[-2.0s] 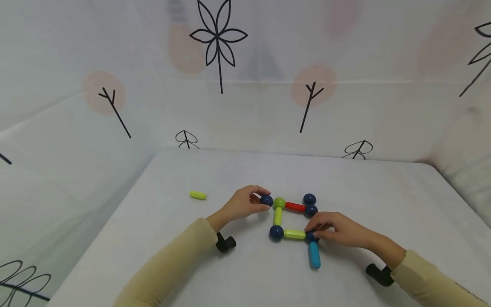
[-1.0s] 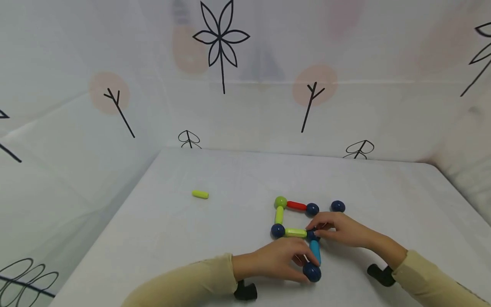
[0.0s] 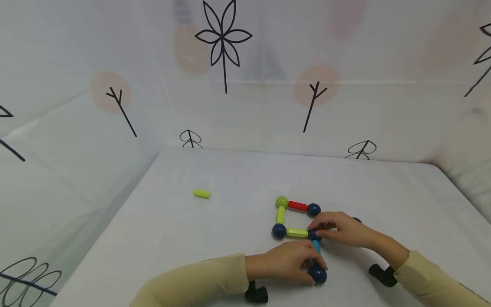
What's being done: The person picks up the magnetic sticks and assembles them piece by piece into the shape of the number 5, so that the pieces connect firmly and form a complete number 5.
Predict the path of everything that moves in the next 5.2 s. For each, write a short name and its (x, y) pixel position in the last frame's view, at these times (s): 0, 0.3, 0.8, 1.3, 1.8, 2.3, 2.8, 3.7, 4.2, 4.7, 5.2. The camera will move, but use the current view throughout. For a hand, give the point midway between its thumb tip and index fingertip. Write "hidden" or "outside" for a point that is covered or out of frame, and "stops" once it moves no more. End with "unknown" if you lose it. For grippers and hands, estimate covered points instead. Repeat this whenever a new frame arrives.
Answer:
short lime green magnetic stick: (202, 194) (202, 194) (202, 194) (202, 194) (202, 194) (202, 194) (201, 195) (202, 195) (211, 200) (235, 211) (265, 235)
left hand: (327, 278) (328, 277) (323, 268) (297, 245) (266, 226) (236, 207) (215, 194) (207, 195) (217, 200) (241, 213) (271, 237)

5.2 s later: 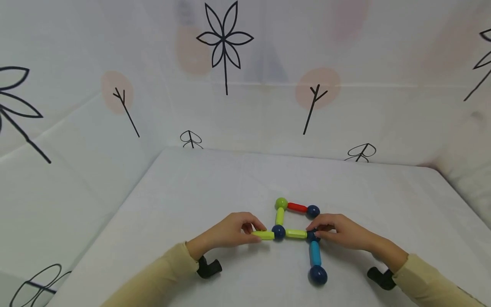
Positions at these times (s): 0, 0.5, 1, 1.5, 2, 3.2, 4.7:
short lime green magnetic stick: (263, 235) (290, 262) (298, 270) stops
left hand: (269, 237) (297, 264) (305, 272) (308, 272) (310, 269) (289, 204) (289, 202)

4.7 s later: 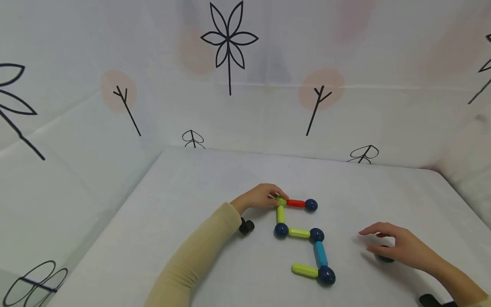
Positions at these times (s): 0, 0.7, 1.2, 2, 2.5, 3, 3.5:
dark blue magnetic ball: (386, 258) (385, 253) (368, 239) (331, 236) (311, 244) (292, 254) (285, 262)
right hand: (371, 242) (388, 256) (370, 243) (334, 239) (314, 246) (296, 259) (289, 267)

